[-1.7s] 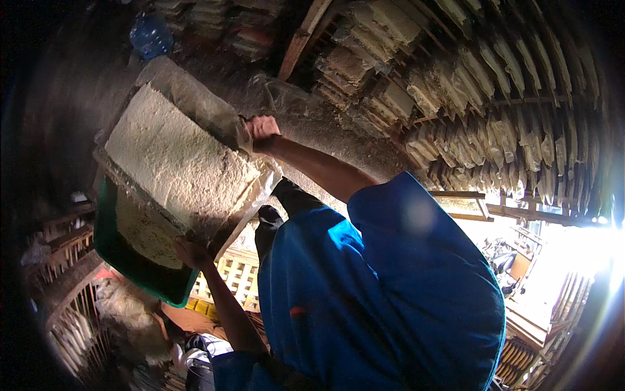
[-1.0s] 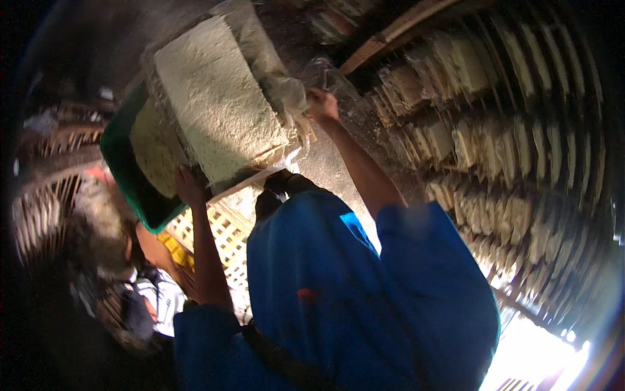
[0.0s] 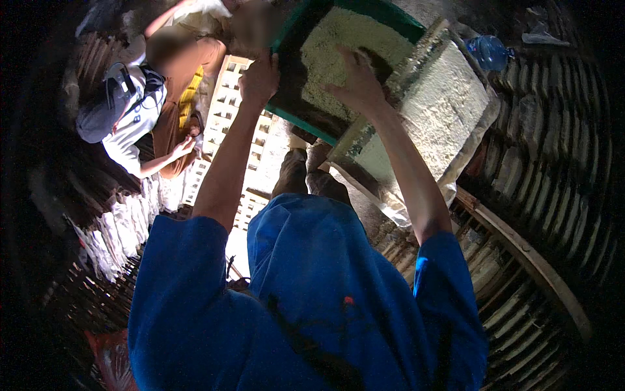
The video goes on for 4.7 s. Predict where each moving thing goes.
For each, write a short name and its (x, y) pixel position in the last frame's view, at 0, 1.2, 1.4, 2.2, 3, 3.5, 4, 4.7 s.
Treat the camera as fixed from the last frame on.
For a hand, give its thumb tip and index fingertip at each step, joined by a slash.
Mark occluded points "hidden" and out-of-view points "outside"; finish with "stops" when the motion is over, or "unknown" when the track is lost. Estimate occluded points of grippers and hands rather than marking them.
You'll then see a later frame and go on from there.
handful of yellowish crumbs: hidden (333, 65) (388, 71) (472, 212) (443, 240) (445, 255) (442, 259) (466, 261)
left hand: (273, 61)/(263, 61) (270, 54)/(261, 54) (269, 54)/(259, 52) (264, 57)/(254, 56) (251, 54)/(240, 53) (242, 52)/(234, 48) (247, 50)/(238, 46) (255, 57)/(245, 53)
right hand: (330, 85)/(344, 49) (334, 50)/(336, 48) (393, 61)/(391, 52) (480, 207)/(477, 189) (454, 240)/(454, 220) (445, 251)/(454, 232) (457, 258)/(457, 237) (479, 266)/(480, 249)

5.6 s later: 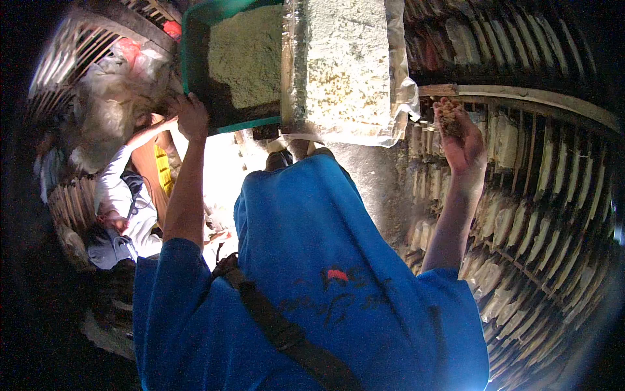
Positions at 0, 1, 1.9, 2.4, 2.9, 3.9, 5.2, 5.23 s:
handful of yellowish crumbs: (447, 117) (440, 53) (435, 10) outside outside outside outside outside
right hand: (460, 111)/(455, 98) (462, 46)/(446, 35) (451, 5)/outside outside outside outside outside outside

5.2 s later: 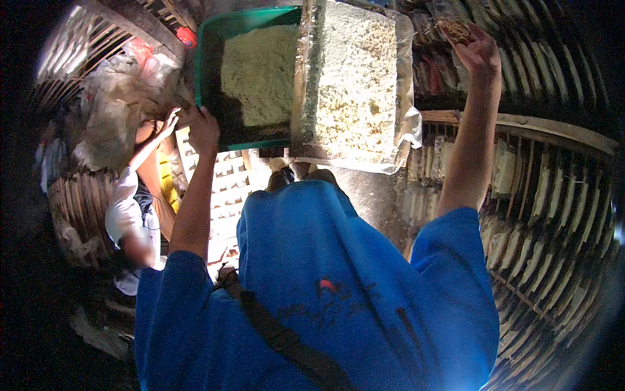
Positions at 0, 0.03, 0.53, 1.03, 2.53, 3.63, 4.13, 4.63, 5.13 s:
handful of yellowish crumbs: (453, 29) (452, 29) (472, 22) (446, 53) (418, 66) hidden hidden hidden hidden
right hand: (473, 27)/(467, 19) (471, 28)/(465, 20) (486, 10)/(471, 3) (461, 37)/(452, 29) (444, 65)/(422, 50) (383, 51)/(378, 40) (377, 120)/(382, 110) (393, 105)/(393, 102) (410, 86)/(406, 82)

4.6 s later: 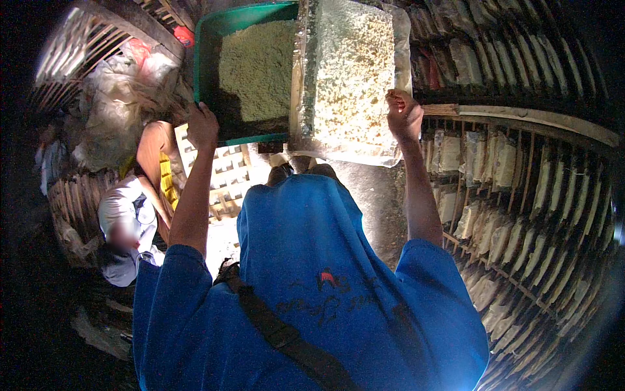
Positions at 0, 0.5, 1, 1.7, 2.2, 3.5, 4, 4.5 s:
handful of yellowish crumbs: hidden hidden hidden hidden (254, 113) (392, 22) (404, 42) (400, 55)
right hand: (391, 98)/(392, 95) (408, 79)/(404, 75) (352, 91)/(348, 87) (230, 46)/(231, 37) (252, 124)/(250, 100) (385, 15)/(383, 9) (413, 33)/(398, 28) (413, 52)/(398, 42)

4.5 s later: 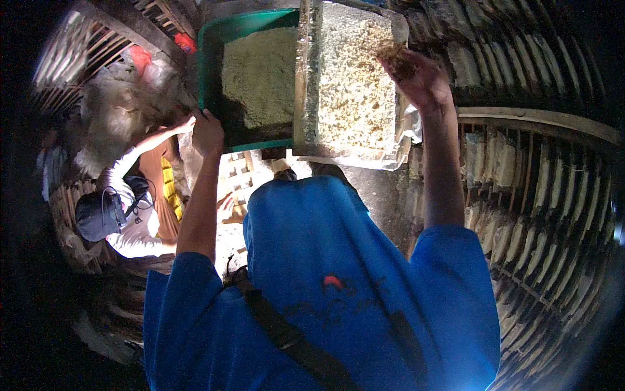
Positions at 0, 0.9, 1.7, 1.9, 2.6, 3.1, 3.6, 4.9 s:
handful of yellowish crumbs: (396, 62) (427, 139) (394, 91) (387, 60) (382, 78) (385, 44) (388, 8) (380, 3)
right hand: (408, 59)/(394, 50) (439, 137)/(427, 128) (397, 90)/(388, 79) (402, 56)/(388, 48) (393, 76)/(379, 67) (402, 37)/(387, 30) (404, 1)/outside (369, 2)/outside

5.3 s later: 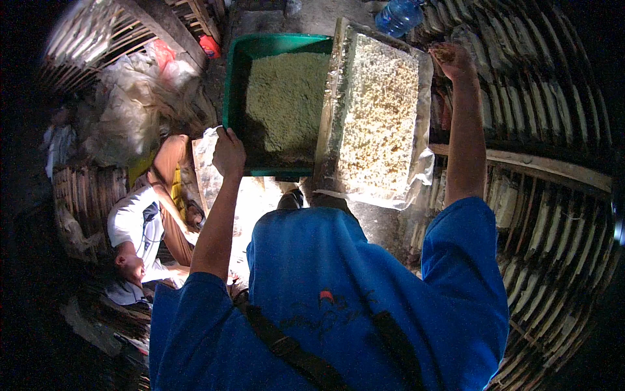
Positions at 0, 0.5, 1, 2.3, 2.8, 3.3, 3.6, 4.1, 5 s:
handful of yellowish crumbs: (442, 55) (407, 35) (415, 31) (391, 32) (390, 29) (382, 24) (412, 33) (419, 38) (411, 38)
right hand: (427, 42)/(427, 39) (403, 34)/(407, 28) (394, 25)/(396, 18) (394, 23)/(388, 21) (387, 12)/(380, 11) (383, 11)/(377, 10) (415, 19)/(407, 17) (432, 28)/(423, 25) (414, 30)/(408, 24)

